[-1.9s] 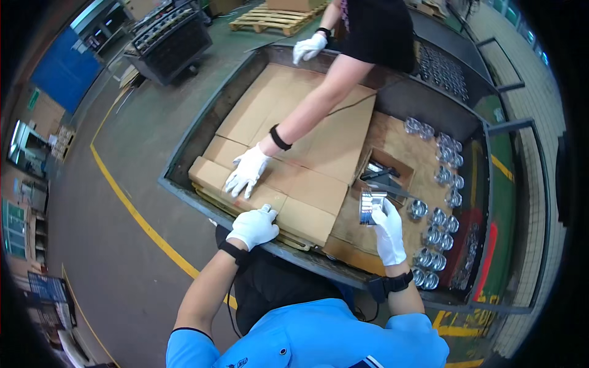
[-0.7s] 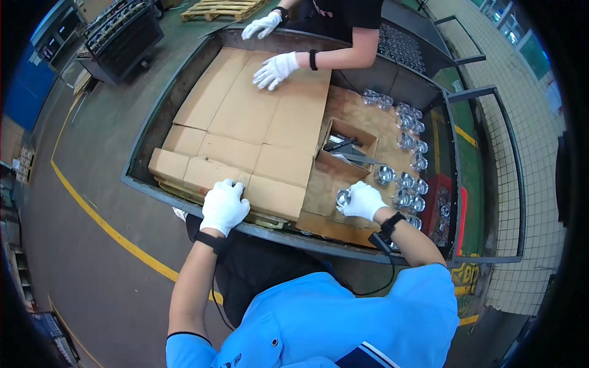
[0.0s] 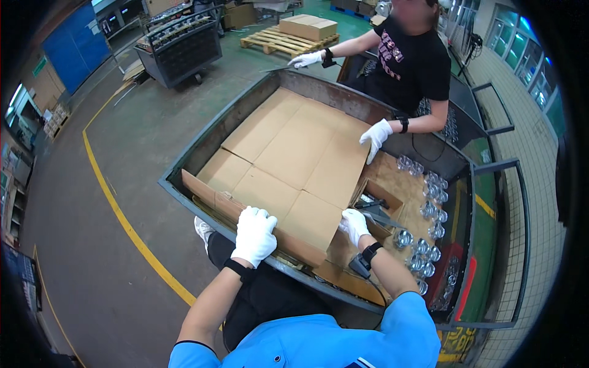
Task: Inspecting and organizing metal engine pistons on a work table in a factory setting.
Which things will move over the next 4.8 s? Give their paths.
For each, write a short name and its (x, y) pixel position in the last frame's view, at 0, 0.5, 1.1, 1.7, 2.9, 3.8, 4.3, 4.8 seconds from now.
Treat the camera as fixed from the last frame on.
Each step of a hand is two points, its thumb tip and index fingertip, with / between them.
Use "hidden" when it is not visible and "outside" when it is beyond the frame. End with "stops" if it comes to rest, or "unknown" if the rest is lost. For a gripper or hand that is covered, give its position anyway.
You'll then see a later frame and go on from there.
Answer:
flattened cardboard sheet: (283, 170) (284, 168) (281, 169) (278, 169) (284, 172) (293, 168) (297, 165) (297, 165)
silver metal piston: hidden hidden hidden hidden (329, 232) (303, 240) (303, 240) (295, 237)
left hand: (269, 230)/(271, 226) (267, 233)/(268, 229) (269, 233)/(271, 230) (264, 233)/(265, 229) (257, 235)/(260, 234) (248, 223)/(252, 223) (261, 235)/(265, 202) (271, 242)/(277, 221)
right hand: (342, 211)/(340, 209) (329, 205)/(327, 204) (331, 205)/(329, 205) (330, 206)/(330, 208) (319, 243)/(330, 235) (338, 231)/(341, 223) (431, 261)/(422, 255) (461, 261)/(459, 254)

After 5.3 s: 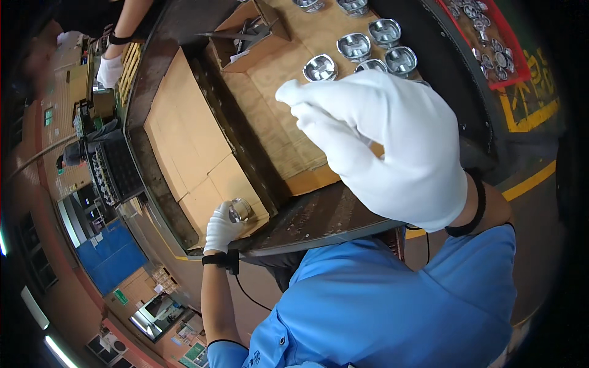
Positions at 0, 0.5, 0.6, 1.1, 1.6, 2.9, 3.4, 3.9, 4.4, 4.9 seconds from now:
silver metal piston: hidden (402, 141) (402, 141) (402, 141) (415, 130) (193, 268) (205, 266) (209, 269) (217, 286) (217, 282)
left hand: (243, 220)/(232, 204) (240, 223)/(230, 202) (228, 229)/(219, 210) (230, 224)/(223, 219) (231, 224)/(225, 221) (216, 273)/(201, 266) (220, 285)/(214, 265) (214, 289)/(214, 264) (214, 296)/(207, 270) (212, 303)/(211, 267)
right hand: (321, 118)/(303, 96) (316, 89)/(309, 69) (324, 69)/(317, 55) (386, 77)/(399, 73) (436, 130)/(438, 116) (210, 259)/(205, 248) (217, 266)/(211, 259) (219, 265)/(213, 262) (209, 277)/(194, 278) (223, 284)/(195, 280)

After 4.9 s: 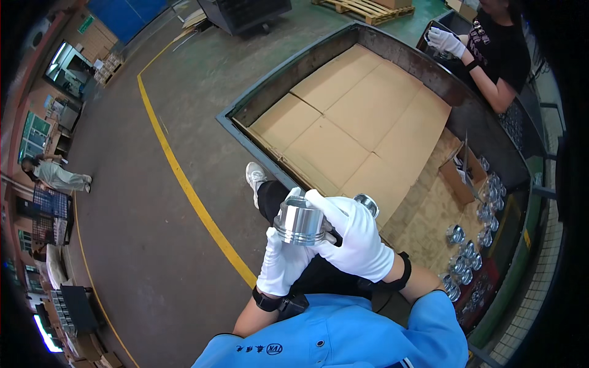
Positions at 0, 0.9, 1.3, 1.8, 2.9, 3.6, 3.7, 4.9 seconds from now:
silver metal piston: (301, 221) (306, 228) (303, 226) (308, 240) (301, 237) (302, 237) (303, 238) (285, 245)
left hand: (268, 231)/(297, 194) (328, 260)/(278, 201) (328, 249)/(284, 197) (311, 255)/(303, 213) (310, 253)/(294, 221) (301, 248)/(292, 219) (300, 248)/(288, 216) (278, 265)/(294, 206)
right hand: (312, 236)/(314, 192) (317, 232)/(314, 188) (319, 236)/(314, 197) (317, 250)/(314, 218) (319, 245)/(306, 204) (317, 241)/(307, 205) (316, 243)/(307, 206) (302, 267)/(309, 210)

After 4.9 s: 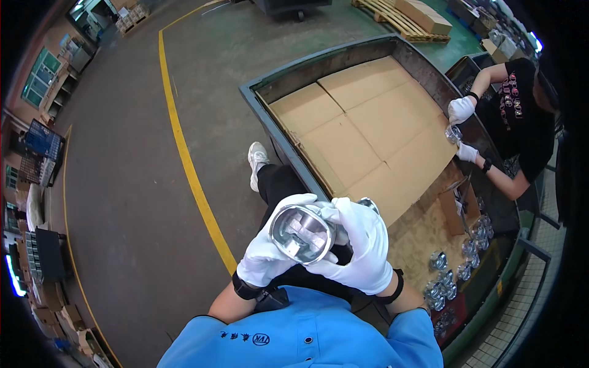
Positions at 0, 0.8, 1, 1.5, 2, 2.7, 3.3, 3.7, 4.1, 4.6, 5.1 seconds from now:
silver metal piston: (302, 234) (313, 224) (313, 217) (403, 187) (391, 196) stops
silver metal piston: hidden hidden hidden hidden hidden hidden (412, 301) (411, 294) (354, 214) (307, 205) (333, 208)
left hand: (286, 253)/(310, 196) (281, 242)/(305, 185) (287, 234)/(308, 185) (335, 220)/(340, 177) (336, 221)/(342, 207) (334, 217)/(338, 206) (333, 214)/(337, 203) (337, 219)/(341, 206) (321, 194)/(351, 179) (310, 224)/(308, 173) (327, 244)/(309, 183)
right hand: (307, 259)/(333, 202) (310, 250)/(340, 186) (311, 248)/(343, 181) (389, 201)/(411, 164) (380, 207)/(394, 184) (415, 227)/(428, 208) (410, 307)/(413, 304) (410, 294)/(414, 294) (368, 236)/(372, 227) (334, 229)/(316, 211) (337, 234)/(331, 224)

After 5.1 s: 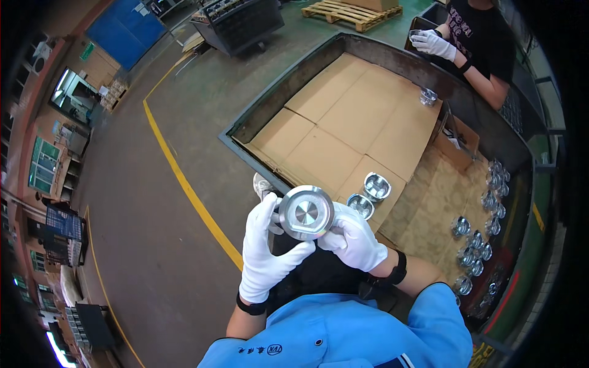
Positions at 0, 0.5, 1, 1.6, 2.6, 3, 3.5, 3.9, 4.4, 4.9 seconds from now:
silver metal piston: (306, 213) (309, 211) (309, 224) (287, 230) (288, 229) (292, 238) (286, 234) (294, 234) stops
left hand: (313, 245)/(276, 198) (303, 242)/(286, 209) (262, 218)/(311, 205) (245, 227)/(287, 198) (268, 246)/(270, 203) (314, 270)/(261, 213) (312, 245)/(267, 207) (304, 252)/(274, 208) (297, 250)/(278, 222) (300, 248)/(284, 225)
right hand: (320, 234)/(311, 227) (325, 225)/(317, 223) (324, 227)/(313, 223) (303, 243)/(296, 193) (303, 243)/(293, 200) (306, 240)/(292, 205) (298, 248)/(292, 201) (311, 246)/(295, 215) (302, 251)/(294, 198) (308, 238)/(287, 204)

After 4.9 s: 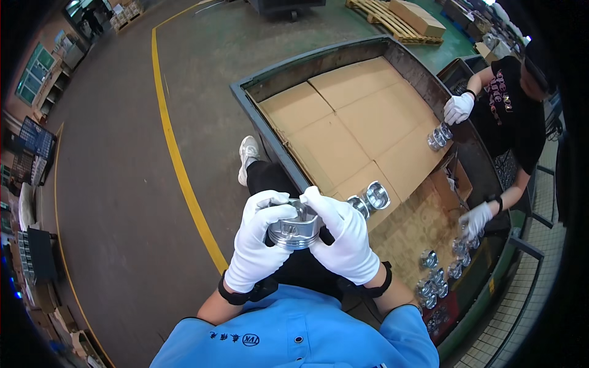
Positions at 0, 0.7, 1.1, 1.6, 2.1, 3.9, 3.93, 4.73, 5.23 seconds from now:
silver metal piston: (295, 225) (308, 213) (309, 217) (300, 222) (273, 222) (393, 183) (394, 184) (402, 184) (402, 184)
left hand: (295, 238)/(292, 211) (296, 239)/(271, 185) (296, 239)/(293, 187) (271, 224)/(297, 191) (237, 223)/(288, 187) (342, 230)/(332, 219) (341, 230)/(332, 219) (340, 227)/(332, 220) (340, 228)/(337, 218)
right hand: (309, 231)/(307, 190) (306, 238)/(321, 202) (317, 231)/(330, 207) (298, 251)/(309, 220) (302, 263)/(325, 211) (388, 200)/(390, 196) (387, 200)/(390, 196) (439, 224)/(442, 214) (403, 322)/(406, 322)

